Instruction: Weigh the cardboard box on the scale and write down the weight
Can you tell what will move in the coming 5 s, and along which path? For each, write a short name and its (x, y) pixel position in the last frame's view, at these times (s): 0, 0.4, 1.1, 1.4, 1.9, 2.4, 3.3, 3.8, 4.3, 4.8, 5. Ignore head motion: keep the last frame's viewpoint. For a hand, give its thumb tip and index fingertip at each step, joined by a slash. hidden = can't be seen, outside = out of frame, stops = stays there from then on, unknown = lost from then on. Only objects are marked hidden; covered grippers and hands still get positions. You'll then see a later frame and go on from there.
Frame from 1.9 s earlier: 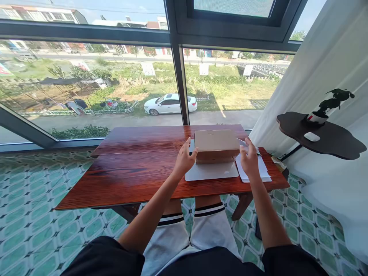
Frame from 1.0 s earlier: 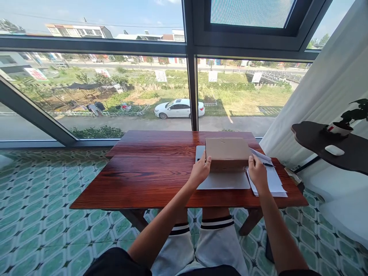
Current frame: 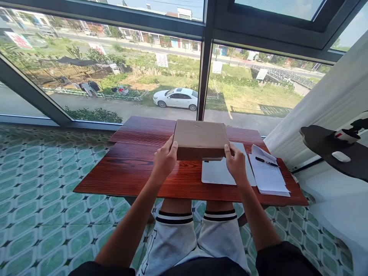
brown cardboard box: (201, 140) (171, 144) (167, 151) (167, 153) (207, 148) stops
black pen: (267, 162) (267, 162) (267, 162) (267, 162) (267, 162) (267, 162) (267, 162) (266, 164) (284, 166) (283, 170) (284, 171)
left hand: (175, 142)/(175, 135) (144, 148)/(147, 141) (137, 156)/(143, 151) (137, 157)/(141, 152) (140, 156)/(135, 149) (213, 159)/(226, 148) (272, 206)/(283, 201) (272, 208)/(284, 201) (272, 207)/(282, 201) stops
right hand: (226, 145)/(223, 141) (197, 149)/(195, 143) (191, 156)/(189, 150) (190, 157)/(187, 153) (192, 161)/(192, 152) (248, 153)/(244, 148) (269, 163)/(269, 160) (269, 165)/(270, 164) (278, 161)/(282, 165) (270, 163)/(273, 170) (267, 164)/(272, 171)

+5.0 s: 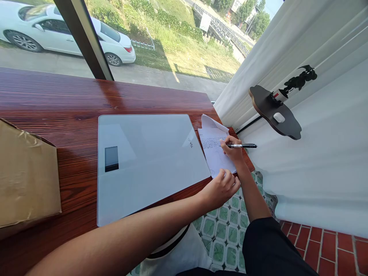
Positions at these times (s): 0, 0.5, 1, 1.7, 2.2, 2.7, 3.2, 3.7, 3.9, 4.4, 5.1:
black pen: (239, 146) (237, 144) (236, 144) (237, 144) (236, 144) (237, 144) (237, 143) (237, 142) (237, 143) (238, 142) (221, 135)
right hand: (220, 141)/(226, 147) (221, 139)/(224, 147) (220, 139)/(224, 147) (222, 138)/(224, 147) (221, 138)/(224, 147) (221, 138)/(224, 146) (222, 138)/(224, 146) (222, 138)/(223, 146) (222, 138)/(223, 146) (224, 137)/(225, 145) (229, 137)/(229, 131)

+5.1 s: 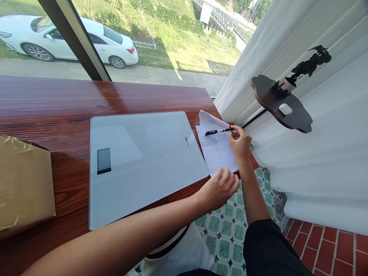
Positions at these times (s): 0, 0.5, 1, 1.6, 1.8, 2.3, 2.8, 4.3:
brown cardboard box: (23, 186) (23, 186) (23, 186) (23, 186) (23, 186) (23, 186) outside hidden
left hand: (230, 189)/(236, 177) (229, 189)/(236, 177) (222, 207)/(229, 201) outside outside unknown
right hand: (231, 133)/(230, 127) (229, 131)/(227, 127) (231, 131)/(227, 130) (233, 130)/(233, 134) (226, 132)/(226, 135) (12, 235)/(16, 189) outside/(21, 169) outside

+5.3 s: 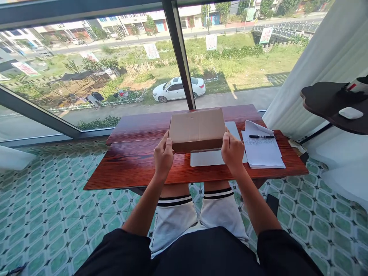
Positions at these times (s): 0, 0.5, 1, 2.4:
brown cardboard box: (197, 130) (216, 127) (222, 129) (222, 129)
left hand: (169, 138)/(169, 131) (189, 134)/(189, 127) (196, 134)/(197, 127) (183, 131)/(191, 127)
right hand: (227, 134)/(221, 139) (248, 129)/(241, 135) (255, 130)/(250, 140) (254, 129)/(249, 140)

